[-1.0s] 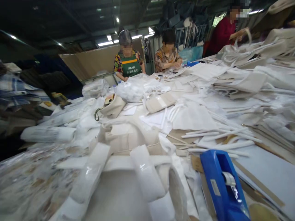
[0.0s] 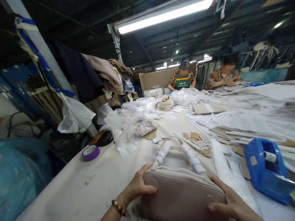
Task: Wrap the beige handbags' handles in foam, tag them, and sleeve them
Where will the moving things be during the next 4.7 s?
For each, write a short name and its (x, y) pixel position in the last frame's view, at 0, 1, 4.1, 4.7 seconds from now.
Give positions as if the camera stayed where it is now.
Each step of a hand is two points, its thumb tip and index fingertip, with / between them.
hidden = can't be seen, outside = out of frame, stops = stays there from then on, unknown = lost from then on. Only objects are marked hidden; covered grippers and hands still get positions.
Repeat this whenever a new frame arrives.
beige handbag: (182, 190) (178, 173) (175, 180) (178, 183)
left hand: (155, 192)/(154, 167) (192, 177)/(189, 181) (159, 172)/(157, 169) (158, 159)/(159, 156)
right hand: (210, 203)/(199, 175) (207, 174)/(209, 186) (193, 178)/(194, 177) (193, 178)/(194, 178)

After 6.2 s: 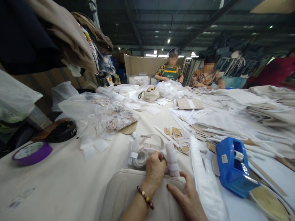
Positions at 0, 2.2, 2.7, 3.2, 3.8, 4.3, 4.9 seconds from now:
beige handbag: (143, 190) (154, 147) (154, 175) (167, 176) (158, 172) (157, 180) (153, 187)
left hand: (162, 159)/(163, 158) (157, 132)/(156, 131) (175, 162)/(178, 163) (172, 162)/(173, 166) (169, 160)/(166, 160) (167, 161)/(165, 157) (168, 162)/(168, 159)

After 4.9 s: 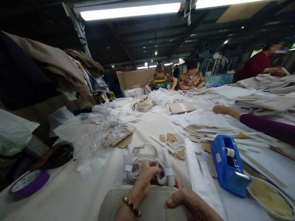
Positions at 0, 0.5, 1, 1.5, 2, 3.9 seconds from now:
beige handbag: (145, 201) (143, 203) (144, 204) (144, 202) (139, 203) (147, 165)
right hand: (173, 205)/(158, 181) (172, 206)/(157, 183) (168, 204)/(158, 181) (166, 197)/(162, 178) (162, 191)/(165, 172) (274, 197)/(269, 192)

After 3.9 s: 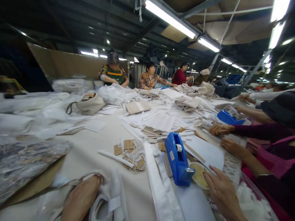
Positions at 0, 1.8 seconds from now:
beige handbag: (92, 206) (82, 205)
thin white foam strip: (201, 160) (89, 167)
left hand: (91, 184)/(98, 186) (80, 183)/(91, 182)
right hand: (205, 178)/(201, 173) (80, 181)/(80, 184)

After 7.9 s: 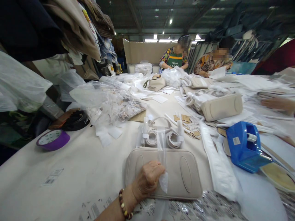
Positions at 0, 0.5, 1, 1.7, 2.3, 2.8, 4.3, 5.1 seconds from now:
thin white foam strip: (163, 175) (163, 181) (162, 180) (161, 177) (161, 180) (165, 163) (162, 184) (160, 202)
left hand: (158, 170)/(165, 175) (159, 173)/(167, 177) (155, 179)/(163, 183) (147, 184)/(158, 162) (153, 175)/(162, 162) (162, 184)/(164, 163) (162, 184)/(163, 163) (165, 203)/(164, 165)

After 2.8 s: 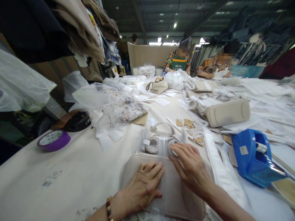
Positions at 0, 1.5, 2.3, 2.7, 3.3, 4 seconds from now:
thin white foam strip: (165, 172) (161, 196) (158, 217) (158, 220) (164, 185) (165, 178)
left hand: (161, 195)/(164, 172) (161, 196)/(163, 172) (163, 218)/(164, 174) outside/(164, 177) (161, 205)/(164, 182) (159, 188)/(162, 189)
right hand: (173, 160)/(167, 151) (177, 187)/(164, 180) outside unknown

